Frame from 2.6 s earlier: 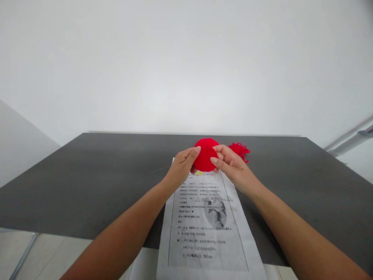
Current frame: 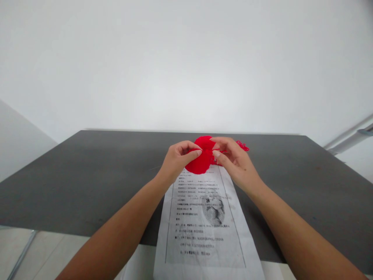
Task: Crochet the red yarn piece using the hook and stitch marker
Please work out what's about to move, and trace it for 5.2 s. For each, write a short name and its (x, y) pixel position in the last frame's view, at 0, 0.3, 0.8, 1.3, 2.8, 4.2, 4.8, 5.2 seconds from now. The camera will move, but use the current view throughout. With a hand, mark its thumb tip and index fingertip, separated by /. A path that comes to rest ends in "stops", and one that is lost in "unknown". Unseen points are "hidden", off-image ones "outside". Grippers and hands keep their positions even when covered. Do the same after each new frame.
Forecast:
red crocheted circle: (199, 161) (184, 147) (193, 152) (199, 157) (203, 163) (206, 165) stops
yellow stitch marker: (198, 171) (198, 171) (207, 160) (218, 148) (213, 151) (216, 150) (215, 153) (216, 154)
left hand: (203, 151)/(199, 151) (187, 138)/(183, 140) (195, 144)/(193, 143) (201, 149)/(197, 146) (207, 156)/(205, 147) (211, 154)/(208, 154) (211, 157)/(209, 154) (212, 159)/(211, 156)
right hand: (213, 151)/(211, 147) (204, 168)/(201, 171) (200, 174)/(196, 176) (221, 154)/(213, 148) (211, 156)/(212, 156) (213, 153)/(219, 154) (213, 157)/(214, 158) (212, 160)/(216, 160)

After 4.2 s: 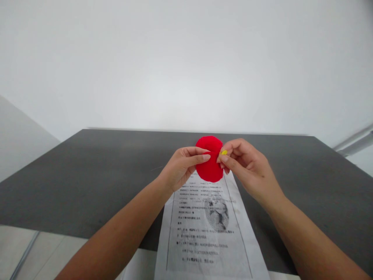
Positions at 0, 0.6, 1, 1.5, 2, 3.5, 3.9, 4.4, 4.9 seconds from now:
red crocheted circle: (210, 167) (210, 168) (210, 169) (210, 170) (210, 171) (210, 170) (210, 172) (212, 174) (214, 176)
yellow stitch marker: (224, 153) (221, 156) (222, 157) (222, 157) (223, 157) (220, 158) (220, 159) (221, 161) (224, 161)
left hand: (215, 156)/(212, 156) (215, 159)/(214, 156) (216, 161)/(215, 158) (216, 162)/(216, 159) (217, 158)/(215, 157) (217, 159)/(214, 158) (217, 159)/(215, 159) (219, 160)/(215, 162) (221, 166)/(217, 164)
right hand: (218, 155)/(224, 157) (218, 159)/(219, 161) (217, 162)/(221, 162) (218, 163)/(221, 161) (219, 163)/(223, 159) (215, 156)/(219, 157) (218, 159)/(221, 159) (222, 162)/(221, 161) (223, 159)/(234, 165)

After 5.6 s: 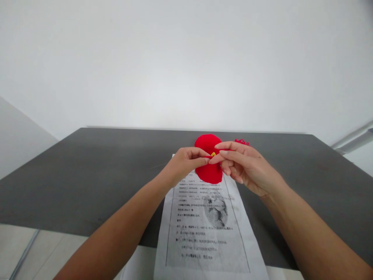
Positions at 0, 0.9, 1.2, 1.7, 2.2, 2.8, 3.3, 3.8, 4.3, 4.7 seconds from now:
red crocheted circle: (209, 171) (214, 170) (214, 171) (214, 173) (215, 173) (212, 172) (212, 173) (214, 175) (214, 177) (215, 178)
left hand: (212, 162)/(212, 162) (216, 159)/(209, 160) (214, 160)/(208, 162) (215, 161)/(209, 163) (216, 162)/(210, 162) (212, 156)/(207, 164) (212, 155)/(207, 164) (213, 154)/(207, 163) (212, 156)/(206, 164) (215, 156)/(207, 168)
right hand: (218, 152)/(218, 151) (215, 159)/(221, 151) (214, 161)/(224, 155) (215, 159)/(225, 155) (219, 156)/(226, 154) (214, 160)/(222, 158) (219, 160)/(220, 152) (217, 158)/(228, 157) (219, 160)/(228, 157) (221, 153)/(220, 147)

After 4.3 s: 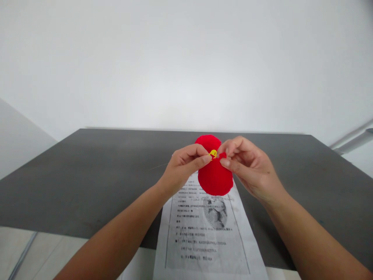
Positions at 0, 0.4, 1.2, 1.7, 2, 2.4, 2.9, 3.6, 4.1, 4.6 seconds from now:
red crocheted circle: (216, 177) (216, 179) (211, 178) (215, 179) (215, 179) (214, 179) (209, 175) stops
right hand: (220, 160)/(229, 158) (222, 154)/(221, 147) (218, 168)/(219, 165) (216, 163)/(225, 168) (217, 163)/(225, 168) (214, 160)/(224, 168) (213, 160)/(217, 166) (212, 162)/(215, 164) stops

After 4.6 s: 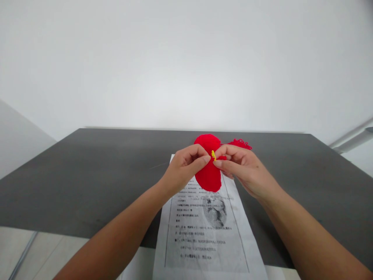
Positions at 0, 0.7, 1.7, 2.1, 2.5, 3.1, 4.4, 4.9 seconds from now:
red crocheted circle: (209, 176) (209, 175) (210, 177) (208, 175) (209, 174) (206, 171) (205, 169) (209, 168)
yellow stitch marker: (214, 156) (214, 155) (215, 156) (215, 156) (217, 157) (216, 160) (218, 158) (223, 156)
left hand: (212, 157)/(205, 166) (214, 160)/(207, 164) (213, 160)/(207, 165) (213, 160)/(207, 164) (214, 162)/(211, 164) (212, 158)/(209, 161) (213, 156)/(208, 159) (214, 156)/(208, 156)
right hand: (212, 161)/(215, 163) (213, 162)/(215, 162) (214, 162)/(218, 163) (214, 163)/(217, 162) (216, 152)/(218, 158) (217, 158)/(216, 160) (213, 158)/(216, 169) (218, 157)/(219, 166)

